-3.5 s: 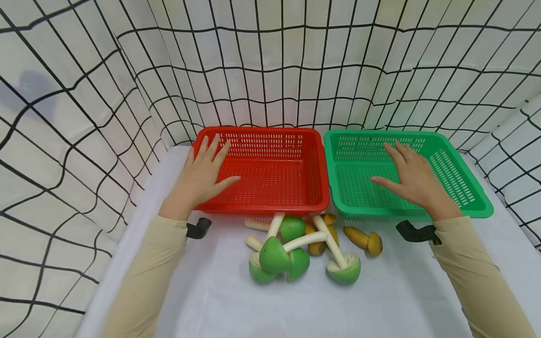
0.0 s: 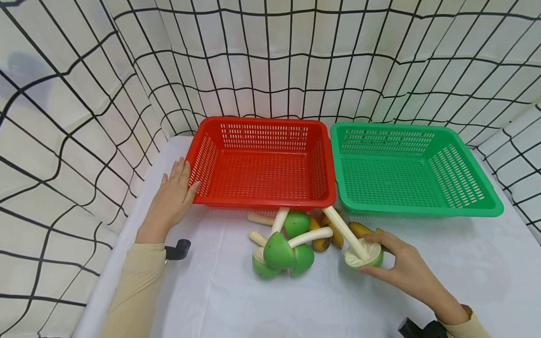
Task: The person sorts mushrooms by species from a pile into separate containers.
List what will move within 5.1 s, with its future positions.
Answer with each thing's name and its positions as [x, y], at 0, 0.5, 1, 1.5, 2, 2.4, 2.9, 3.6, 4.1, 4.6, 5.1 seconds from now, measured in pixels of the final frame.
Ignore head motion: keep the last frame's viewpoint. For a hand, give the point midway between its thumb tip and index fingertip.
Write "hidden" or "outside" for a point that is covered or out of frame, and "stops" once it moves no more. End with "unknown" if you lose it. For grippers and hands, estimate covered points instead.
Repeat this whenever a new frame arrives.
green-capped toy mushroom with white stem: [358, 248] [361, 251] [357, 241] [352, 216] [328, 190] [311, 177] [301, 174] [293, 177] [288, 182] [287, 182] [279, 184]
right hand: [350, 254] [355, 257] [352, 248] [346, 225] [323, 198] [306, 185] [295, 181] [287, 182] [280, 184] [278, 184] [270, 184]

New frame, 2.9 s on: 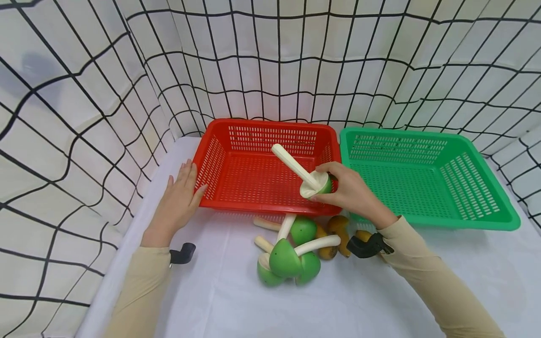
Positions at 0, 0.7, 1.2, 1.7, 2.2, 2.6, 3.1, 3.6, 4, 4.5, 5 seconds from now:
green-capped toy mushroom with white stem: [309, 179] [301, 182] [296, 186] [294, 187] [287, 188] [286, 189] [295, 185] [294, 193] stops
right hand: [303, 187] [295, 187] [288, 189] [285, 188] [278, 188] [277, 189] [282, 186] [293, 190] [304, 202] [314, 228] [313, 239]

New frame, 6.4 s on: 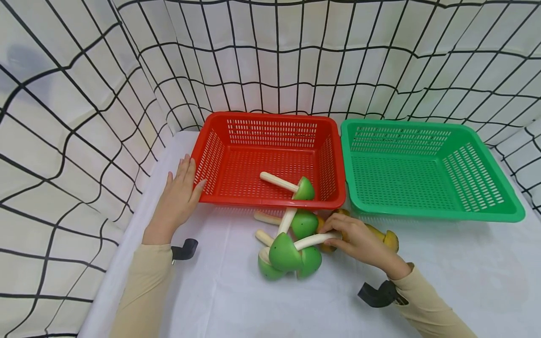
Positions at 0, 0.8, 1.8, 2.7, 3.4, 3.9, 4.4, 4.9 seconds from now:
green-capped toy mushroom with curved white stem: [295, 246] [295, 246] [294, 245] [289, 246] [283, 242] [284, 232] [288, 224] [286, 213]
right hand: [312, 239] [311, 237] [309, 239] [309, 239] [306, 233] [308, 227] [312, 219] [311, 210]

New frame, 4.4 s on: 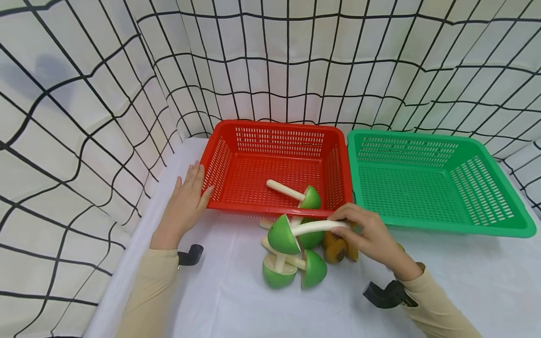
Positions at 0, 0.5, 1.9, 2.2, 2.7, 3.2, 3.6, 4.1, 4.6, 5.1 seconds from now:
green-capped toy mushroom with curved white stem: [295, 231] [293, 220] [285, 186] [284, 183] [276, 185] [270, 188] [265, 190] [263, 192] [262, 192] [268, 195]
right hand: [319, 227] [319, 217] [308, 189] [306, 186] [296, 186] [289, 188] [283, 194] stops

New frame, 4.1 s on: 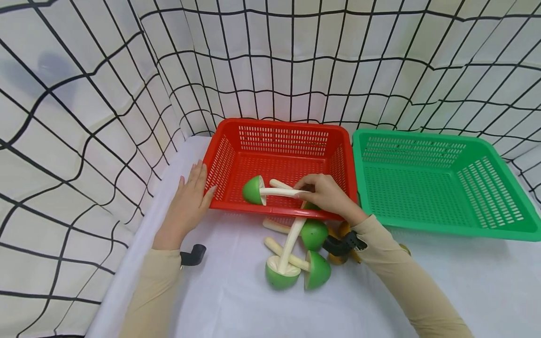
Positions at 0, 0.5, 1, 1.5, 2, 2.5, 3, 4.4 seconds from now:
right hand: [284, 194] [280, 194] [283, 193] [288, 188] [307, 199] [319, 231] [320, 259] [303, 267]

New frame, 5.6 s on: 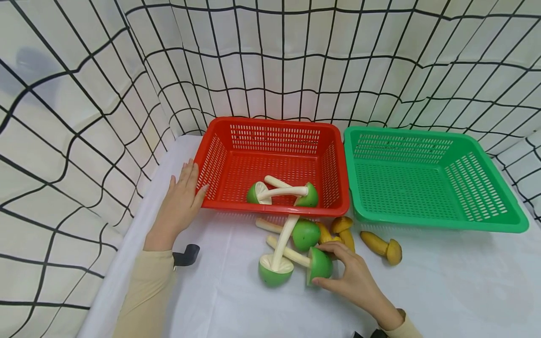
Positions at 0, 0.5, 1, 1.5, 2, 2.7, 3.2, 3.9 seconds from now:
green-capped toy mushroom with cream stem: [308, 262] [312, 261] [318, 260] [322, 256] [328, 253] [335, 252] [344, 251] [350, 243]
right hand: [304, 263] [309, 262] [314, 261] [319, 255] [326, 250] [332, 251] [344, 251] [352, 245]

